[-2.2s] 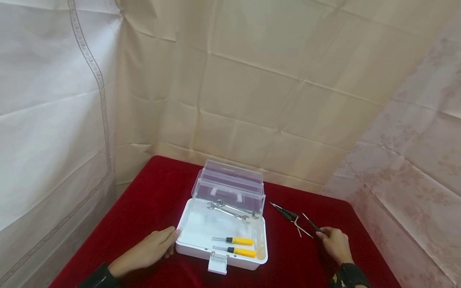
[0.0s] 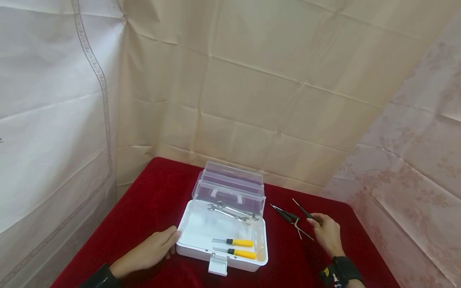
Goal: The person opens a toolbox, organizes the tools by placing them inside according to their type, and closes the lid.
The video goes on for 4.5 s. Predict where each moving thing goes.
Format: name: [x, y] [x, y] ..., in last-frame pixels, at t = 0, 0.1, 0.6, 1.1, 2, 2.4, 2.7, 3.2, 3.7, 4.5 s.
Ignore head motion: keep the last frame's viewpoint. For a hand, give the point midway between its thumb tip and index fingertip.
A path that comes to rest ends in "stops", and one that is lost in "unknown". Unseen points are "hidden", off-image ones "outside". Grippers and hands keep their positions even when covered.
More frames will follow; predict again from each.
black-handled screwdriver: [305, 211] [304, 211] [299, 205] [296, 202] [280, 194] [273, 192] [267, 189] [257, 191] [252, 191] [248, 191]
right hand: [310, 217] [309, 216] [303, 210] [300, 208] [285, 199] [277, 196] [273, 194] [264, 192] [262, 193] [292, 222]

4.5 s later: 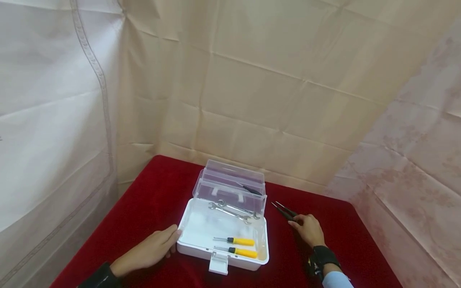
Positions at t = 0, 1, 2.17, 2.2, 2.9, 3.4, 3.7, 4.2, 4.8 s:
black-handled screwdriver: [288, 210] [289, 212] [299, 216] [299, 216] [301, 214] [299, 212] [299, 209] [298, 207] [296, 203]
right hand: [293, 221] [295, 223] [306, 224] [306, 224] [308, 221] [306, 218] [305, 215] [305, 212] [302, 208]

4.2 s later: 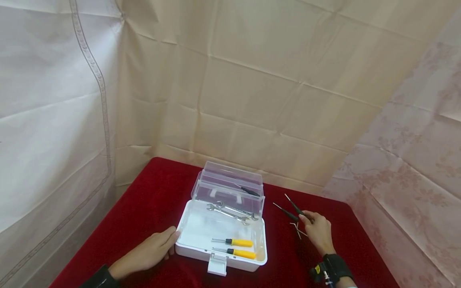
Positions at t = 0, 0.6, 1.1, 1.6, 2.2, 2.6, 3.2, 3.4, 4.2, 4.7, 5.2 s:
black-handled screwdriver: [296, 207] [294, 204] [289, 200] [283, 196] [275, 192] [268, 190] [255, 188] [250, 189] stops
right hand: [302, 213] [300, 209] [294, 204] [288, 201] [280, 197] [271, 194] [260, 192] [256, 192] [274, 192] [294, 217] [286, 214]

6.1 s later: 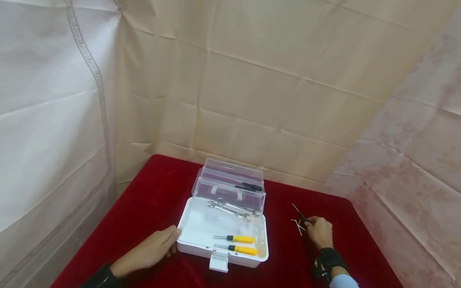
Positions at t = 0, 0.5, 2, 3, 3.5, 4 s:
black-handled screwdriver: [301, 214] [303, 212] [302, 205] [296, 199] [293, 196] [289, 194]
right hand: [308, 222] [310, 218] [306, 208] [300, 203] [296, 200] [292, 198]

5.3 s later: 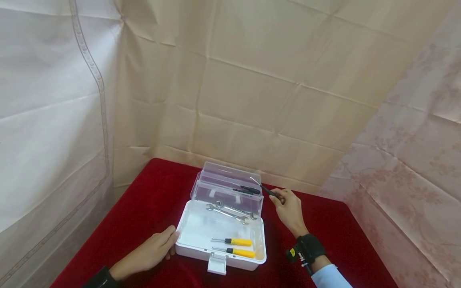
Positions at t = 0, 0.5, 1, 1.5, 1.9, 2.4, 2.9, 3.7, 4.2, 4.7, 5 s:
black-handled screwdriver: [268, 190] [261, 190] [251, 188] stops
long silver hex key: [303, 232] [303, 232] [303, 232] [303, 232] [303, 232] [303, 232] [301, 232] [304, 233] [308, 225] [309, 218] [307, 214]
right hand: [272, 195] [267, 196] [257, 192] [247, 191] [254, 189] [304, 229] [308, 240] [312, 244] [313, 234] [314, 226] [313, 222]

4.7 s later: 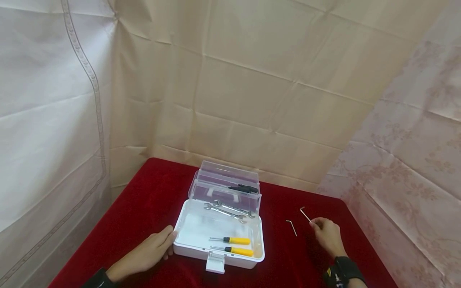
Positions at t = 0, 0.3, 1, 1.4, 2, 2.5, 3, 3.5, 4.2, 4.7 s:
long silver hex key: [306, 216] [304, 212] [297, 202] [293, 198] [289, 194] [282, 188] [272, 184] [263, 179] [253, 178] [248, 180]
right hand: [312, 223] [310, 219] [303, 209] [299, 204] [294, 200] [287, 195] [278, 189] [269, 185] [260, 181] [255, 181]

